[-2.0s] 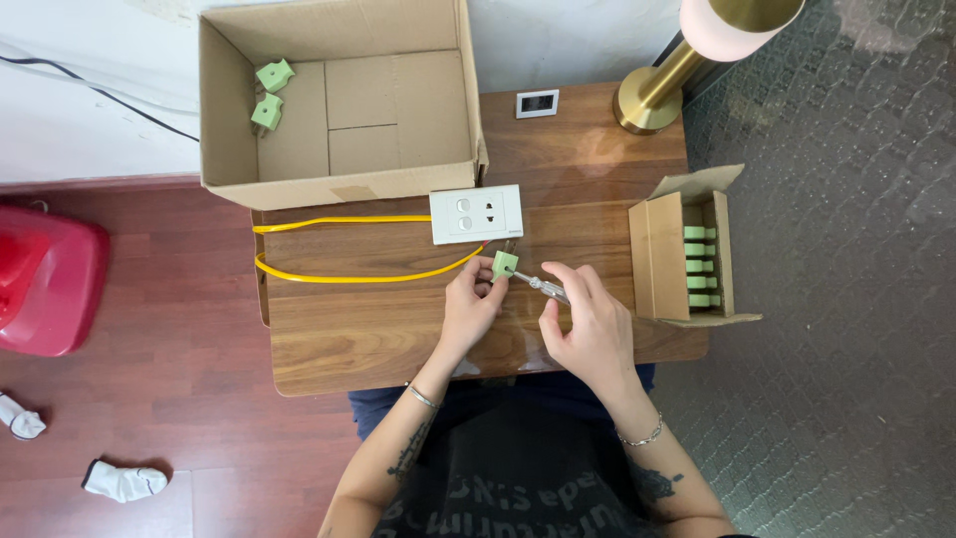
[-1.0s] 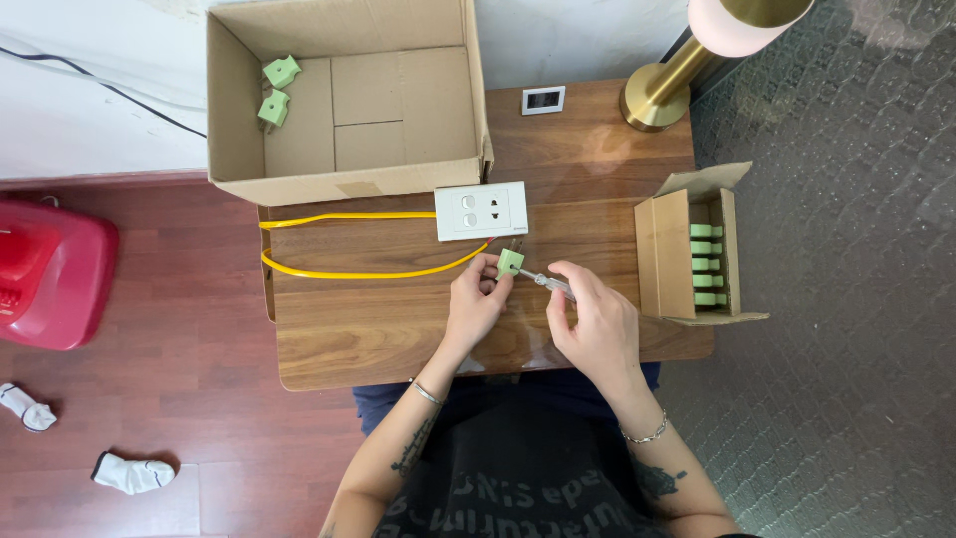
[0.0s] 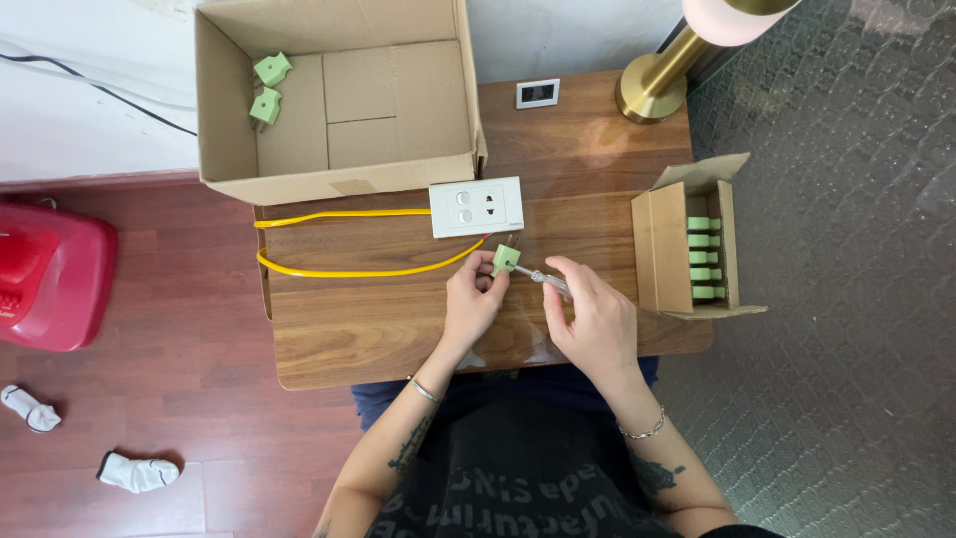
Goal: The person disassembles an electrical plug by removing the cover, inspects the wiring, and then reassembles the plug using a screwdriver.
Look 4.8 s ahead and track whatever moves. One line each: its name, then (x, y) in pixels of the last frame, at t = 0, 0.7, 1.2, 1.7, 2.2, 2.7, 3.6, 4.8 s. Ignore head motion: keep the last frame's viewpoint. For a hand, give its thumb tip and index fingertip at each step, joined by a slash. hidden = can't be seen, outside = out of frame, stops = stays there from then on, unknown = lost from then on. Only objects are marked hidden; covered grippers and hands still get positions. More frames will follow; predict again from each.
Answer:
right hand: (550, 285)/(546, 265) (552, 292)/(550, 283) (550, 295)/(553, 289) (537, 286)/(555, 293) (548, 300)/(551, 294) (545, 298)/(552, 292) stops

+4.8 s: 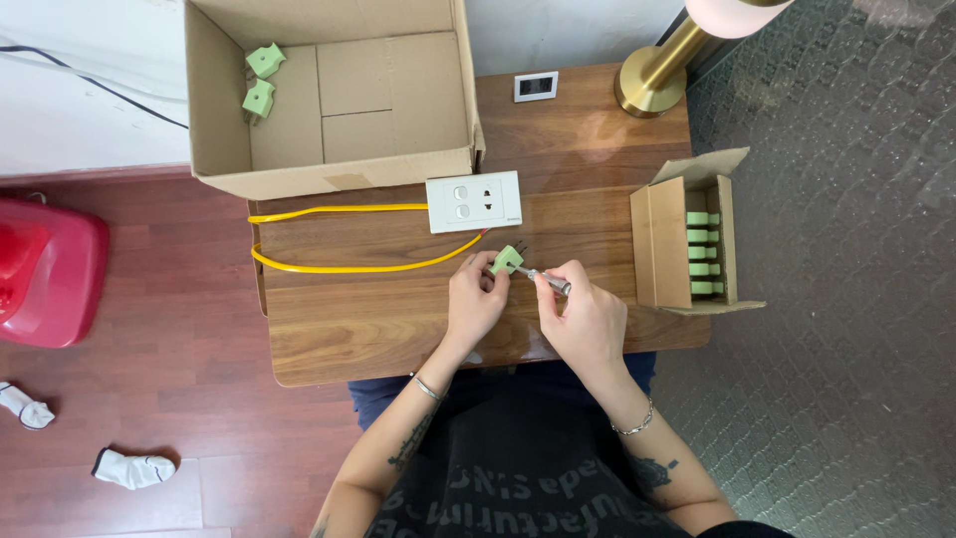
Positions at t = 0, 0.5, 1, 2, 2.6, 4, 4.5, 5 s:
light green two-pin plug: (508, 259) (509, 254) (509, 253) (599, 244) hidden hidden hidden hidden
light green two-pin plug: (258, 99) (258, 99) (258, 99) (258, 99) (258, 99) (258, 99) (258, 99) (316, 104)
clear-handled tester screwdriver: (544, 278) (560, 276) (568, 224) (548, 225) stops
left hand: (501, 273)/(505, 260) (503, 268)/(505, 256) (506, 265)/(505, 255) (601, 256)/(592, 240) (670, 224)/(694, 184) (669, 190)/(682, 189) (293, 57)/(305, 48) (243, 98)/(238, 88)
right hand: (540, 281)/(553, 282) (564, 277)/(567, 277) (573, 238)/(580, 235) (588, 213)/(593, 204) (609, 221)/(614, 216) (592, 224)/(596, 225) (580, 220)/(575, 215) (576, 221)/(570, 216)

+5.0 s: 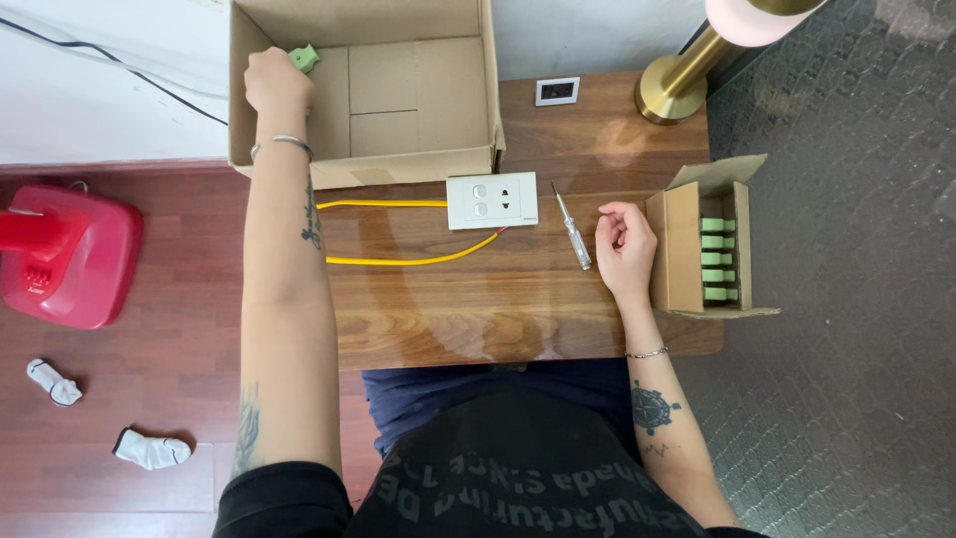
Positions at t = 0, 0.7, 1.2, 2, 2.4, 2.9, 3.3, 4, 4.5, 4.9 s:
light green two-pin plug: (364, 94) (465, 104) (542, 260) (537, 272) (538, 266) (543, 259) stops
clear-handled tester screwdriver: (572, 227) (572, 227) (572, 227) (572, 227) (574, 222) (580, 227) (595, 240) (572, 239) (569, 239) (558, 249)
left hand: (292, 92)/(289, 83) (463, 124)/(454, 98) (536, 277)/(545, 250) (537, 295)/(536, 258) (537, 281)/(526, 254) (546, 269)/(533, 253) stops
right hand: (607, 218)/(601, 214) (611, 220)/(605, 216) (605, 222)/(601, 215) (604, 223)/(600, 217) (587, 231)/(591, 224) (578, 243)/(597, 244) (578, 236)/(594, 233) (552, 237)/(572, 236) (547, 237)/(568, 236) (540, 250)/(551, 247)

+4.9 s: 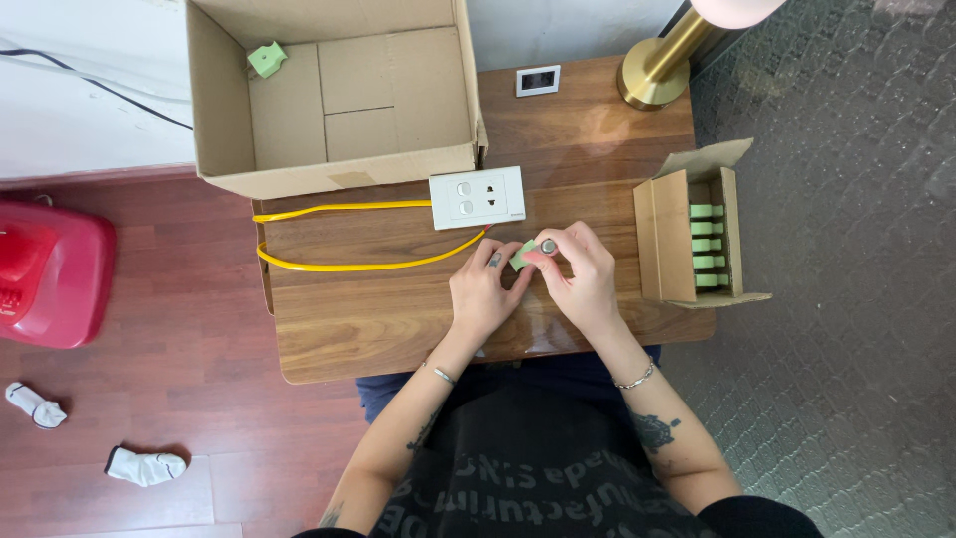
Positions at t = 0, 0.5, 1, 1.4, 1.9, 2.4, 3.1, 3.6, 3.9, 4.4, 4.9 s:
right hand: (526, 250)/(537, 246) (540, 251)/(520, 235) (530, 248)/(544, 239) (546, 242)/(524, 229) (536, 251)/(527, 240) (530, 256)/(534, 245) (526, 258)/(543, 244) (541, 243)/(518, 226) (518, 267)/(530, 239) (542, 245)/(518, 235) (520, 260)/(530, 247)

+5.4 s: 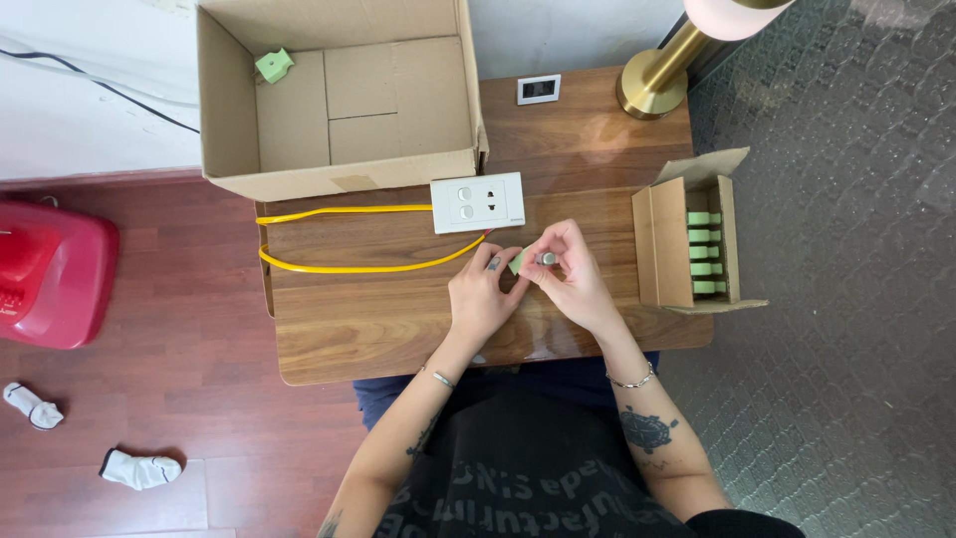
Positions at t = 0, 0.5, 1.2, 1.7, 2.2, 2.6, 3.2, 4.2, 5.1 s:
light green two-pin plug: (518, 262) (520, 262) (521, 262) (524, 259) (526, 259) (527, 260) (527, 259) (525, 280) (522, 266)
clear-handled tester screwdriver: (544, 259) (533, 248) (539, 247) (550, 244) (583, 216) (577, 202) (577, 211) stops
left hand: (524, 272)/(520, 254) (524, 274)/(519, 255) (526, 272)/(519, 255) (529, 270)/(519, 255) (531, 270)/(520, 254) (531, 271)/(520, 253) (531, 275)/(520, 254) (523, 296)/(523, 271) (524, 280)/(515, 259)
right hand: (521, 266)/(536, 243) (536, 253)/(520, 231) (543, 250)/(523, 232) (536, 249)/(537, 237) (582, 229)/(583, 225) (582, 234)/(579, 230) (563, 251)/(550, 244) (551, 266)/(545, 253) (581, 237)/(595, 231)

